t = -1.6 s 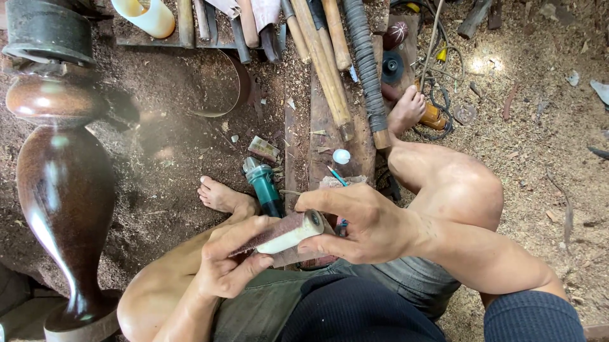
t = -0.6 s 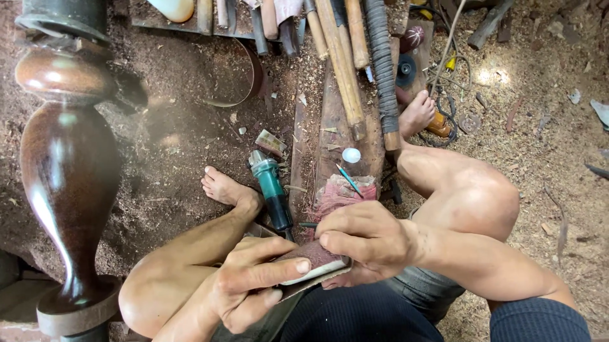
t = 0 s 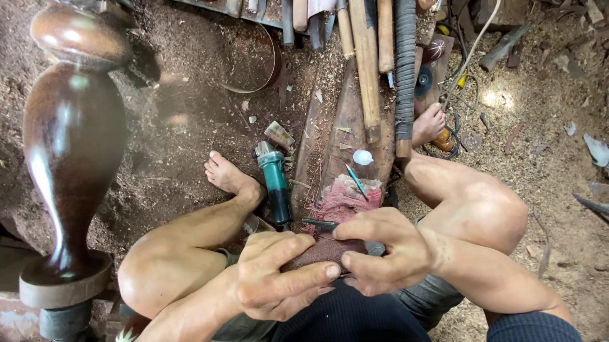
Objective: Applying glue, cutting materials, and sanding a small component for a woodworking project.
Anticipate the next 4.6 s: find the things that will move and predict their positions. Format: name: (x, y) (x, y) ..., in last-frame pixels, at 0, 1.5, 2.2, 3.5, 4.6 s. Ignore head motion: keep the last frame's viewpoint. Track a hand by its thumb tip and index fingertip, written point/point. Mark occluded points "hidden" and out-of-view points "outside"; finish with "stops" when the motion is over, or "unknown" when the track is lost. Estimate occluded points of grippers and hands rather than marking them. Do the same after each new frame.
maroon sandpaper folded around a pale piece: (324, 255) (289, 204) (299, 185) (258, 188) (260, 189)
teal-handled scissors: (324, 224) (324, 224) (324, 224) (340, 222) (316, 225)
left hand: (330, 286)/(335, 267) (290, 220)/(298, 199) (291, 211)/(301, 193) (259, 208)/(264, 186) (265, 209)/(265, 191)
right hand: (352, 282)/(350, 258) (306, 262)/(311, 224) (335, 211)/(328, 167) (364, 230)/(348, 207) (324, 276)/(297, 204)

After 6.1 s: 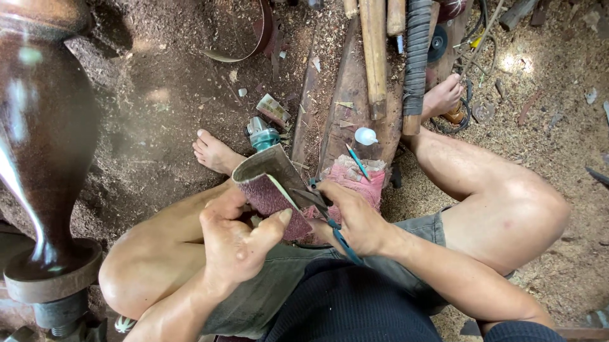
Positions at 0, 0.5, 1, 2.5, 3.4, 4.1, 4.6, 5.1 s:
maroon sandpaper folded around a pale piece: (274, 190) (274, 192) (290, 191) (276, 220) (335, 239) (331, 240) (330, 248) (325, 239)
teal-handled scissors: (327, 217) (327, 218) (328, 210) (348, 186) stops
left hand: (282, 213)/(280, 199) (282, 220)/(281, 199) (296, 213)/(293, 197) (294, 244)/(293, 198) (318, 245)/(315, 232) (322, 275)/(317, 236) (331, 279)/(322, 250) (291, 257)/(326, 228)
right hand: (310, 224)/(309, 196) (315, 214)/(320, 214) (321, 212)/(319, 201) (303, 247)/(313, 205) (332, 251)/(328, 213) (354, 259)/(361, 244) (354, 260)/(357, 249) (368, 246)/(369, 229)

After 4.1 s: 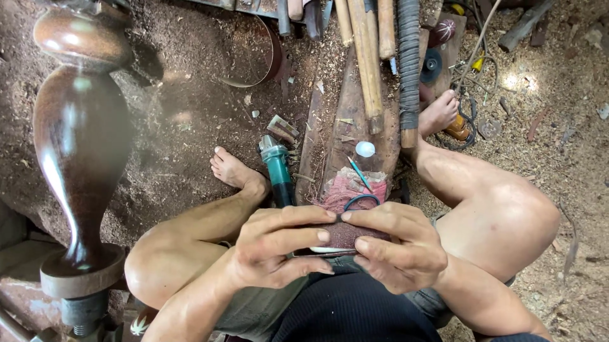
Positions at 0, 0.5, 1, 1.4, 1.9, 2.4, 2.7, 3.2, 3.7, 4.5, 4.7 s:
maroon sandpaper folded around a pale piece: (335, 239) (335, 247) (330, 239) (315, 246) (314, 246) (316, 250) (327, 247) (348, 249) (348, 248) (342, 250) (341, 246)
left hand: (328, 272)/(322, 234) (336, 275)/(326, 246) (300, 255)/(332, 230) (280, 249)/(298, 234) (278, 252)/(289, 235) (285, 248)/(294, 241) (311, 289)/(324, 237) (334, 262)/(331, 243) (334, 263)/(334, 244) (333, 268)/(326, 253) (324, 267)/(314, 252)
right hand: (357, 257)/(360, 242) (358, 260)/(359, 247) (369, 246)/(368, 228) (346, 259)/(350, 242) (347, 266)/(357, 246) (348, 268)/(355, 249) (351, 264)/(355, 249) (346, 268)/(346, 246) (340, 268)/(344, 244) (340, 273)/(342, 244) (344, 277)/(346, 226)

